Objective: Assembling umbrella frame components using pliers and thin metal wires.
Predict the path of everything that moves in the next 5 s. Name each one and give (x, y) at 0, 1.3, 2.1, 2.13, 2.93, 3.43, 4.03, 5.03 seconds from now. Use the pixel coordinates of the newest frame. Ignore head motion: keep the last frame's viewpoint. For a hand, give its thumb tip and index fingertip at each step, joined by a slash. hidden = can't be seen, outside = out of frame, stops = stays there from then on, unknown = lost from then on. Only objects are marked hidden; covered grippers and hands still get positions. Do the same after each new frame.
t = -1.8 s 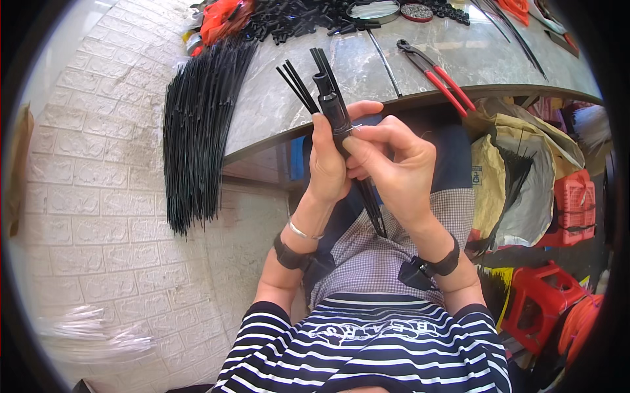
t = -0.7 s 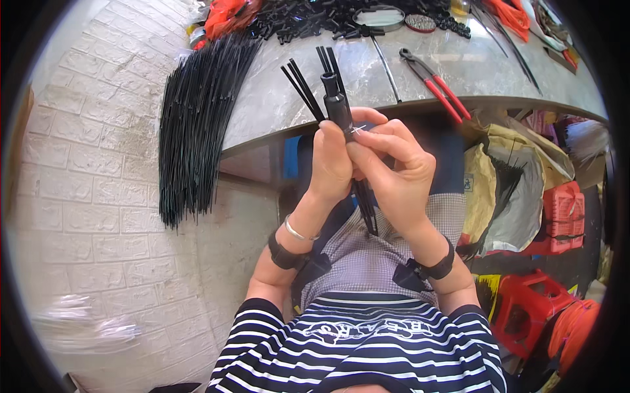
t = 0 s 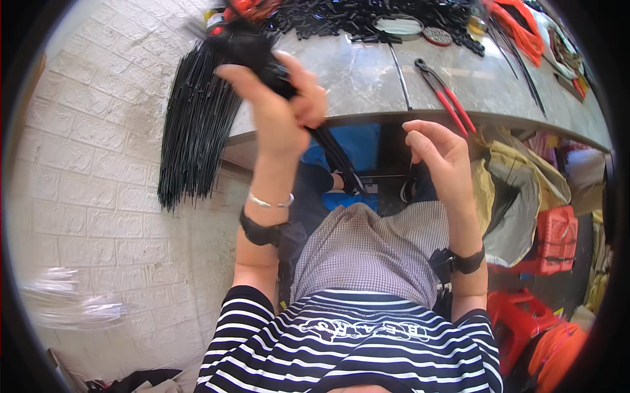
black umbrella rib bundle with runner: (281, 84) (328, 128) (339, 116) (339, 117) (335, 118) (335, 123) (344, 123) (340, 126)
red-handled pliers: (443, 93) (443, 93) (438, 93) (439, 94) (386, 159) (389, 161) (403, 163) (396, 177)
left hand: (217, 74)/(302, 87) (298, 121)/(354, 117) (312, 99)/(347, 122) (316, 99)/(349, 122) (298, 95)/(363, 113) (301, 104)/(363, 119) (315, 101)/(370, 120) (307, 110)/(365, 121)
right hand: (411, 135)/(404, 127) (343, 131)/(343, 130) (439, 106)/(452, 91) (438, 108)/(451, 94) (415, 178)/(391, 179) (417, 179)/(403, 192) (421, 186)/(420, 161) (409, 205)/(408, 211)

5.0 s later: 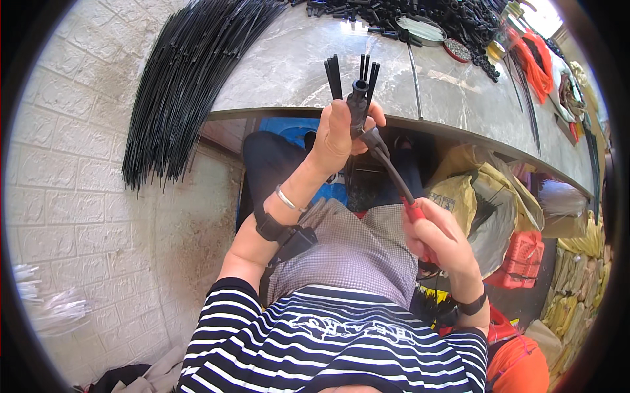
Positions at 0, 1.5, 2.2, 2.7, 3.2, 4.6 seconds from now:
black umbrella rib bundle with runner: (356, 126) (357, 123) (364, 117) (367, 124) (332, 102) (354, 114)
red-handled pliers: (404, 192) (402, 184) (403, 179) (408, 185) (426, 128) (430, 88)
left hand: (329, 102)/(379, 123) (339, 99)/(376, 132) (350, 94)/(376, 129) (353, 102)/(378, 137) (298, 76)/(341, 107) (325, 95)/(369, 126)
right hand: (414, 223)/(408, 226) (401, 216)/(406, 182) (405, 205)/(412, 170) (407, 203)/(412, 180) (427, 153)/(430, 130) (467, 48)/(466, 50)

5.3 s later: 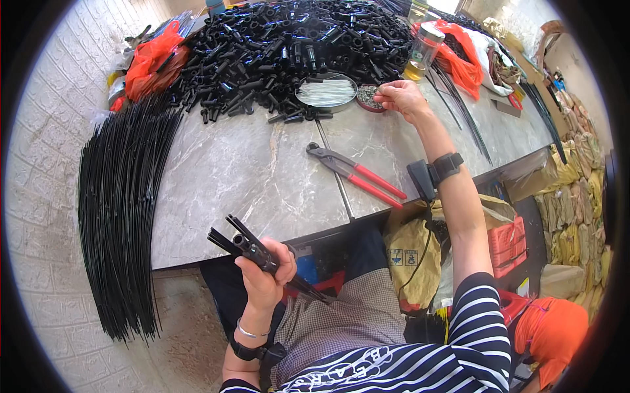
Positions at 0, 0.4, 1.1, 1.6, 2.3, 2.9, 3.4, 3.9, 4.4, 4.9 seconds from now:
black umbrella rib bundle with runner: (266, 261) (265, 259) (283, 294) (283, 316) (284, 302) (271, 273) (274, 267) (272, 270) (271, 270) (283, 276)
red-handled pliers: (352, 171) (352, 171) (352, 171) (352, 171) (352, 171) (356, 159) (335, 304) (333, 306) (332, 309) (351, 310)
tiny metal crimp sleeve: hidden hidden (293, 283) (292, 305) (293, 299) hidden hidden hidden hidden hidden
left hand: (232, 262)/(283, 260) (232, 261)/(284, 256) (250, 310)/(300, 251) (253, 333)/(296, 271) (265, 311)/(304, 274) (243, 270)/(282, 256) (236, 267)/(297, 237) (235, 276)/(298, 241) (240, 278)/(294, 244) (262, 281)/(308, 261)
right hand: (379, 87)/(377, 89) (375, 92)/(372, 95) (302, 286)/(293, 281) (301, 308)/(290, 299) (298, 300)/(307, 286) (362, 168)/(366, 152) (361, 315)/(338, 301) (359, 315)/(346, 308) (357, 314)/(336, 301) (371, 314)/(359, 313)

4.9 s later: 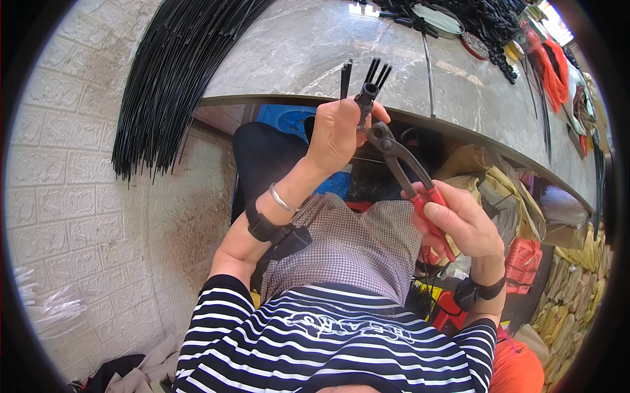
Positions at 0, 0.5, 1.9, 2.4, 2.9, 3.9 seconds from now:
black umbrella rib bundle with runner: (361, 118) (350, 108) (360, 130) (422, 188) (410, 164) (432, 165)
red-handled pliers: (414, 187) (405, 159) (464, 101) stops
left hand: (349, 99)/(385, 124) (327, 74)/(378, 103) (166, 151)/(189, 129) (388, 119)/(400, 44) (437, 81)/(460, 63) (460, 88)/(483, 75)
right hand: (429, 205)/(412, 204) (412, 188)/(404, 175) unknown

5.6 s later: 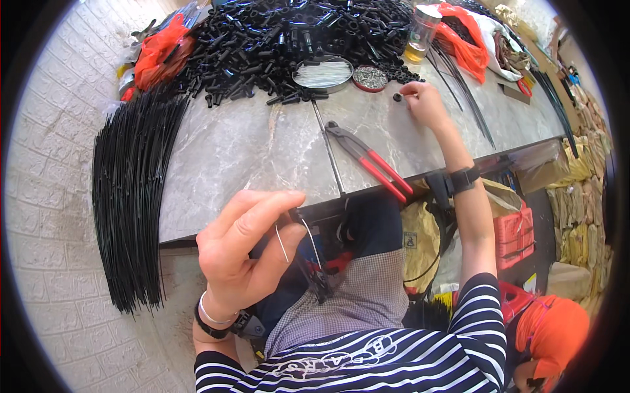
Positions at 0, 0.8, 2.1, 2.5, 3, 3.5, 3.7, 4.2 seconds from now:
black umbrella rib bundle with runner: (307, 257) (311, 257) (303, 287) (298, 291) (309, 291) (309, 309) stops
round black notch cap: (397, 97) (397, 98) (401, 102) (385, 122) (299, 226) (316, 215) (318, 231) (308, 227)
left hand: (295, 225)/(295, 194) (294, 226)/(291, 195) (283, 249)/(276, 221) (284, 238)/(276, 210) (304, 223)/(294, 190) (316, 235)/(312, 198) (315, 248)/(315, 210) (303, 247)/(311, 212)
right hand: (408, 95)/(401, 90) (397, 103)/(398, 93) (415, 103)/(409, 98) (403, 102)/(408, 99) (321, 248)/(308, 218) (337, 253)/(336, 234) (353, 264)/(351, 253) (341, 259)/(329, 232)

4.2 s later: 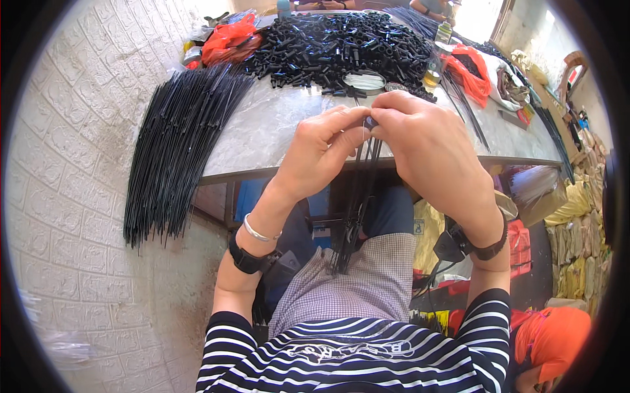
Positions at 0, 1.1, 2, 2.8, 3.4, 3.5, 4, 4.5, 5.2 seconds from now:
black umbrella rib bundle with runner: (358, 195) (351, 188) (355, 186) (360, 181) (367, 178) (366, 178) (365, 173) (362, 165) (354, 170)
round black notch cap: (369, 122) (351, 116) (350, 119) (352, 127) (347, 135) (346, 135) (342, 128) (355, 110) (346, 113)
left hand: (364, 134)/(372, 115) (345, 126)/(350, 109) (349, 126)/(351, 110) (354, 132)/(363, 121) (352, 135)/(362, 127) (351, 135)/(361, 128) (348, 128)/(357, 119) (353, 116)/(355, 104) (343, 116)/(349, 103)
right hand: (390, 132)/(384, 117) (367, 124)/(364, 106) (362, 125)/(367, 112) (375, 142)/(368, 133) (370, 145)/(361, 140) (368, 145)/(360, 138) (364, 139)/(358, 136) (373, 124)/(373, 111) (375, 118)/(368, 114)

